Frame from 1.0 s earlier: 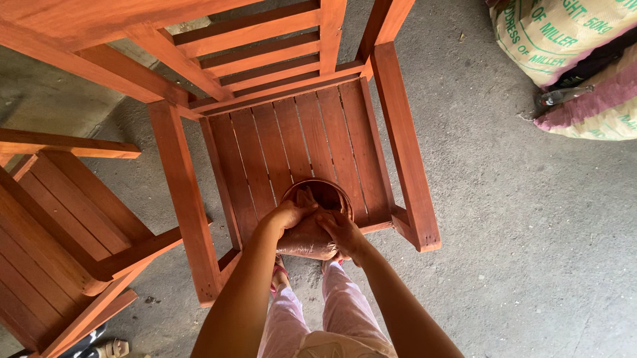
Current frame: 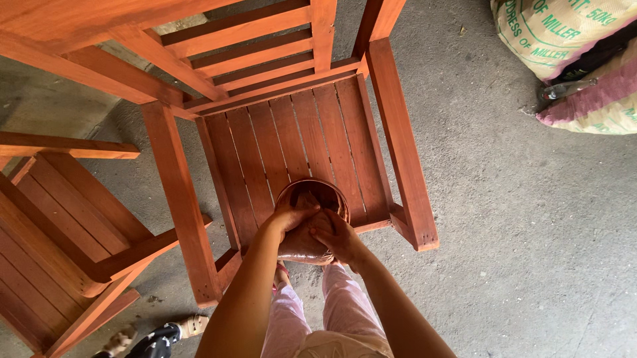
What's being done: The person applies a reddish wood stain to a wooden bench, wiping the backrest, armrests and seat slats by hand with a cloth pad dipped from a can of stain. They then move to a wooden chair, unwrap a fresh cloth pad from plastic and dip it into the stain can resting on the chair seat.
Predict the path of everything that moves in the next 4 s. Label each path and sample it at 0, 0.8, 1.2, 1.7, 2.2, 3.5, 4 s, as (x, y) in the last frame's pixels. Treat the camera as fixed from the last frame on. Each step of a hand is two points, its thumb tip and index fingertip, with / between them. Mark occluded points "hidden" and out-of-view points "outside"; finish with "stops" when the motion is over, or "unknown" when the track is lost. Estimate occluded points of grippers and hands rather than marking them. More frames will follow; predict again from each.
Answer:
stain-covered plastic bag with cloth pad: (304, 237) (306, 232) (312, 237) (319, 231) (293, 229) (296, 149) (308, 107)
left hand: (320, 207)/(310, 214) (309, 208)/(303, 211) (310, 215)/(304, 216) (311, 216)/(308, 205) (284, 193)/(278, 191) (270, 91)/(258, 67) (296, 94)/(294, 93)
right hand: (311, 230)/(318, 209) (311, 244)/(324, 211) (312, 266)/(326, 219) (310, 269)/(333, 222) (302, 236)/(319, 200) (300, 94)/(307, 86) (320, 96)/(320, 93)

